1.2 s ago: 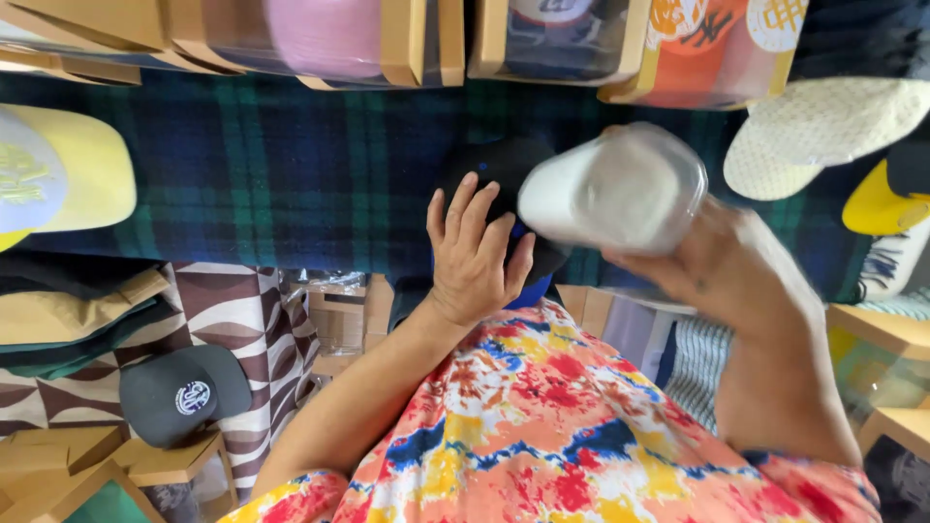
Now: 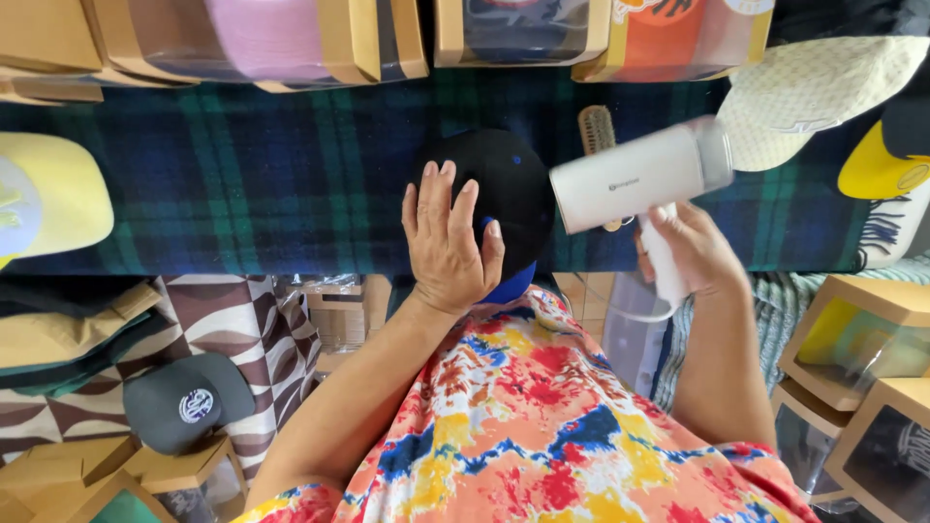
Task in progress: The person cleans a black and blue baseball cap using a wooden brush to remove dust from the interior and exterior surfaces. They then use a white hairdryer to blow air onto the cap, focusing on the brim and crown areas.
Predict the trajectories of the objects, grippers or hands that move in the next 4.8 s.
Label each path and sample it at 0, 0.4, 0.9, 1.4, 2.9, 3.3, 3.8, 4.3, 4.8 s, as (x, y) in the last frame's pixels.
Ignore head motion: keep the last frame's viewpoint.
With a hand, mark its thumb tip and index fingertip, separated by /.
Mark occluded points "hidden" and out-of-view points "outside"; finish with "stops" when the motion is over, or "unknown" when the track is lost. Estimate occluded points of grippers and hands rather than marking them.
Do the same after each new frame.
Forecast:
white hairdryer: (639, 177) (543, 89) (618, 112) (652, 231) (573, 158) (639, 203) (624, 252) (577, 273) (602, 289)
left hand: (493, 224)/(474, 181) (492, 221)/(484, 207) (499, 193)/(482, 148) (526, 135)/(518, 131) (516, 112)/(473, 133) (478, 157)/(469, 120) (461, 152)/(456, 116) (495, 135)/(478, 102) (499, 136)/(482, 102)
right hand: (652, 207)/(637, 218) (562, 150)/(574, 117) (635, 134)/(637, 155) (648, 267)/(641, 309) (568, 225)/(601, 179) (631, 248)/(626, 274) (625, 286)/(603, 282) (569, 328)/(602, 310) (610, 338)/(629, 278)

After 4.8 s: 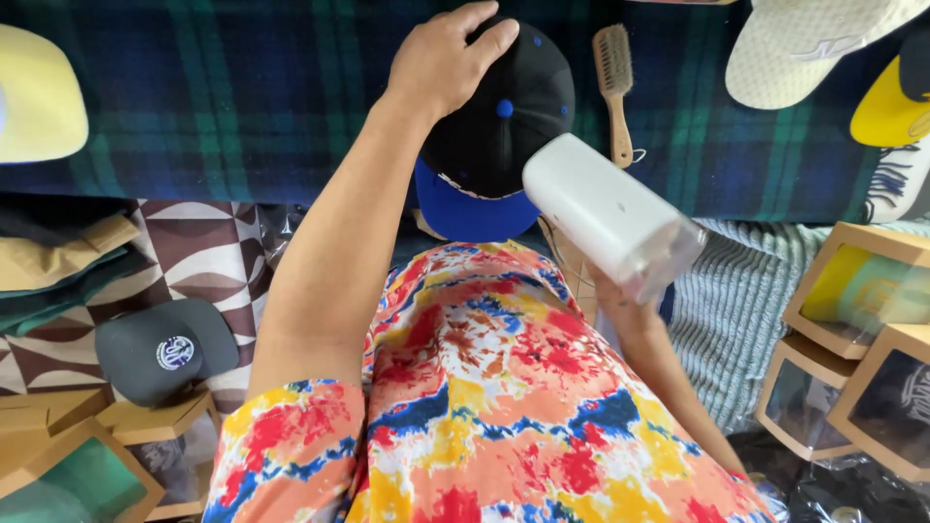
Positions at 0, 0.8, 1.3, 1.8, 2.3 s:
white hairdryer: (610, 215) (596, 168) (605, 234) (643, 147) (416, 202)
left hand: (509, 31)/(491, 4) (508, 29)/(492, 2) (504, 16)/(495, 24) (493, 171)/(493, 167) (379, 260)/(376, 213)
right hand: (618, 263)/(638, 205) (612, 265)/(633, 222) (656, 272)/(618, 228) (587, 279)/(600, 212) (505, 188)/(547, 88)

